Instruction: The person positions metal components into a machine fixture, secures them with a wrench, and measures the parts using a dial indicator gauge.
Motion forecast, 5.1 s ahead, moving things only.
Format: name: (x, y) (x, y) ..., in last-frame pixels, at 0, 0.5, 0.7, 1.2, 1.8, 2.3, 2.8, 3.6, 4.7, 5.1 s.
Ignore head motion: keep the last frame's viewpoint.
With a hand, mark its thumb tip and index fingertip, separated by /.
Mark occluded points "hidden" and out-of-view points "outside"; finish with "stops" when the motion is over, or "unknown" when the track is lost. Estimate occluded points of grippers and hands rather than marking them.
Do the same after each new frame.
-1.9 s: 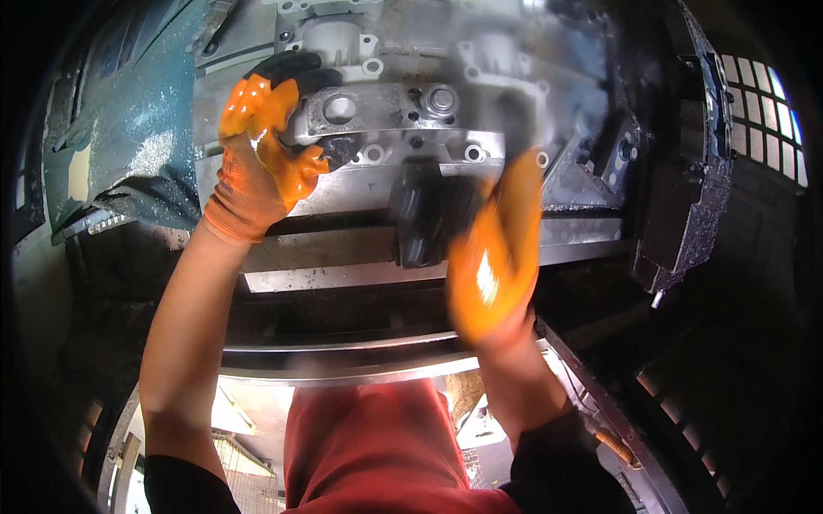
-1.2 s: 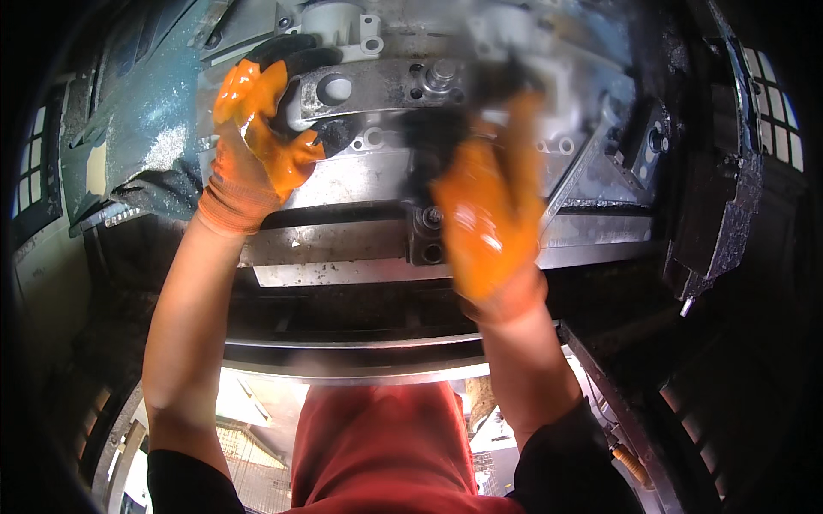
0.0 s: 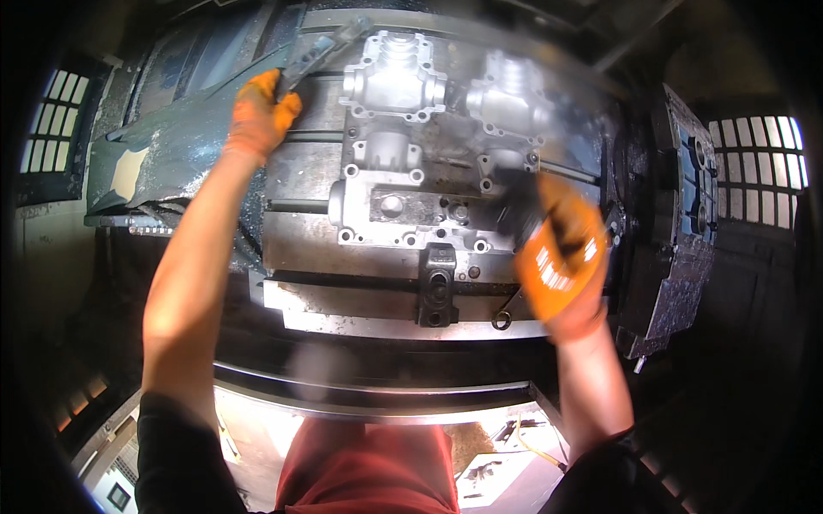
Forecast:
steel combination wrench: (511, 306) (511, 306) (511, 306) (511, 306) (511, 306) (511, 306) (511, 306) (511, 306) (564, 248) (550, 265)
flat steel clamp bar: (316, 54) (476, 80) (468, 82) (457, 93) (455, 95) stops
left hand: (297, 99)/(289, 77) (420, 94)/(439, 58) (420, 102)/(415, 77) (382, 85)/(390, 77) (375, 91)/(379, 74) (318, 82)/(315, 46) (280, 244)/(263, 219) (311, 255)/(288, 236) (292, 253)/(267, 219) (284, 249)/(263, 220)
right hand: (512, 227)/(519, 188) (529, 116)/(532, 81) (521, 118)/(521, 85) (536, 118)/(536, 88) (529, 123)/(530, 96) (616, 119)/(626, 110) (559, 254)/(572, 233) (556, 149)/(562, 124) (521, 289)/(535, 276) (519, 291)/(544, 280)

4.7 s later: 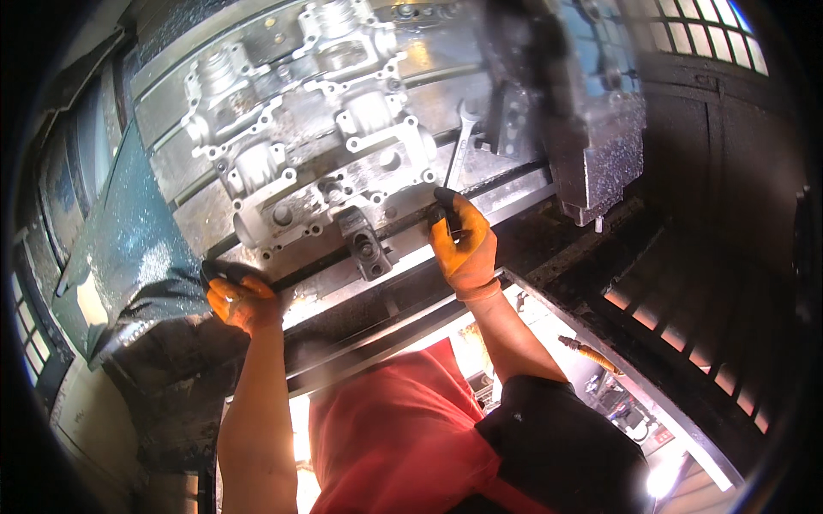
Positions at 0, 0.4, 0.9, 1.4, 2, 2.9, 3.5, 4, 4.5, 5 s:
steel combination wrench: (454, 167) (454, 171) (436, 156) (448, 194) stops
left hand: (243, 278)/(207, 269) (236, 278)/(206, 270) (236, 283)/(209, 271) (246, 275)/(215, 267) (250, 279)/(215, 269) (249, 275)/(218, 266) (255, 273)/(223, 263) (255, 268)/(233, 266) (240, 262)/(218, 261) (242, 339)/(223, 337)
right hand: (437, 212)/(447, 192) (446, 202)/(466, 181) (447, 203)/(455, 179) (421, 84)/(420, 63) outside (204, 34)/(229, 46) (349, 9)/(363, 2) (209, 6)/(218, 7) (419, 224)/(419, 210) (410, 318)/(403, 300)

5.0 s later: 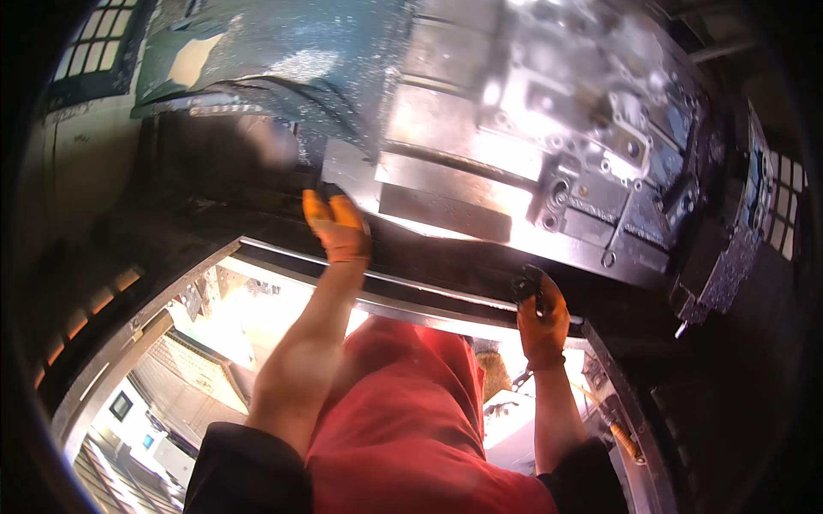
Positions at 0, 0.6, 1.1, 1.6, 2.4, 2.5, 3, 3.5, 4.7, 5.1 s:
steel combination wrench: (622, 218) (622, 218) (622, 218) (608, 199) (620, 203) (629, 212) (648, 196) stops
left hand: (334, 191)/(317, 174) (476, 144)/(463, 143) (422, 123)/(395, 119) (397, 120)/(365, 112) (395, 117)/(369, 119) (394, 117)/(369, 118) (383, 123)/(347, 107) (405, 133)/(377, 110) (425, 139)/(398, 115) (431, 137)/(401, 117)
right hand: (528, 292)/(531, 273) (505, 299)/(505, 280) (533, 264)/(548, 243) (589, 256)/(600, 250) (613, 263)/(613, 253) (625, 270)/(624, 257) (652, 223)/(668, 215) (654, 117)/(663, 114) (669, 112)/(680, 110) (621, 46)/(623, 33)

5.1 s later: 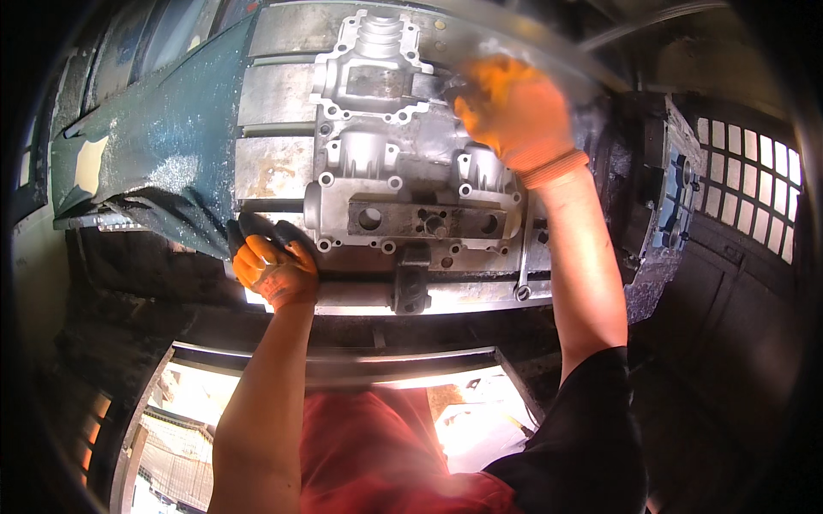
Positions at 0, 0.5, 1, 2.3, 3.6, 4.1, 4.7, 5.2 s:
steel combination wrench: (526, 242) (526, 242) hidden (528, 226) (386, 281) (474, 277) (498, 289) (552, 94)
right hand: (461, 94)/(466, 71) (442, 112)/(463, 104) (453, 154)/(456, 166) (520, 238)/(537, 231) (371, 300)/(381, 287) (481, 294)/(460, 283) (494, 291)/(491, 286) (534, 100)/(542, 85)

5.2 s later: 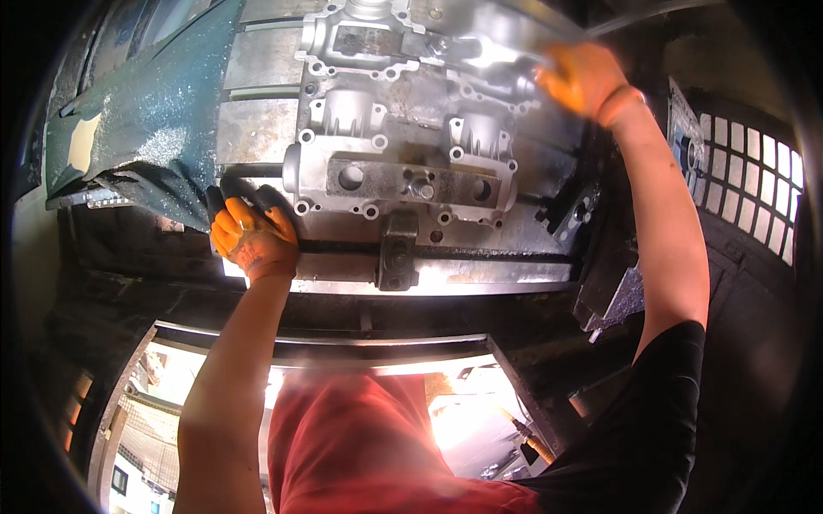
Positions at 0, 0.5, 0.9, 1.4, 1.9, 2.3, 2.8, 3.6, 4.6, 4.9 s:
steel combination wrench: (556, 69) (456, 164) (555, 94) (525, 120) (532, 76) (512, 121) (569, 99) (522, 108) (493, 244) (503, 220)
left hand: (273, 205)/(239, 199) (274, 201)/(246, 201) (277, 201)/(242, 192) (273, 207)/(233, 187) (275, 206)/(239, 194) (280, 198)/(250, 198) (276, 201)/(240, 193) (272, 195)/(230, 178) (260, 204)/(238, 180) (259, 202)/(236, 174)
right hand: (536, 72)/(546, 59) (449, 134)/(457, 138) (530, 95)/(545, 91) (498, 118)/(511, 128) (508, 78)/(521, 70) (486, 97)/(503, 109) (529, 90)/(552, 87) (498, 84)/(522, 85) (474, 231)/(495, 222) (476, 207)/(508, 190)

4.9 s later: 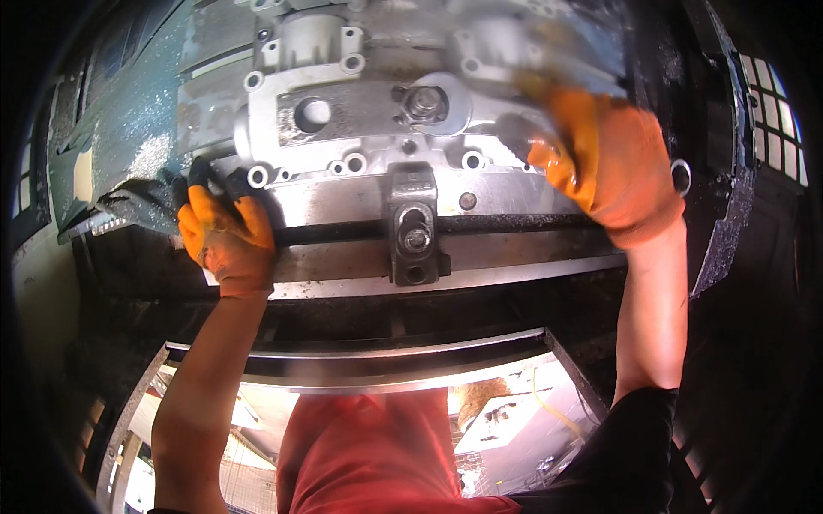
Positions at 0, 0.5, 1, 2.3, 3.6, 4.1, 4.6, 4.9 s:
steel combination wrench: (559, 131) (632, 57) outside (501, 471) (628, 405) hidden hidden hidden
left hand: (234, 195)/(201, 167) (258, 203)/(209, 184) (262, 207)/(216, 184) (353, 58)/(331, 34) (265, 410)/(237, 383) unknown
right hand: (510, 140)/(550, 116) (567, 87)/(593, 84) (483, 2)/(515, 11) (454, 463)/(449, 458) (613, 437)/(618, 426) (653, 493)/(672, 474) outside outside

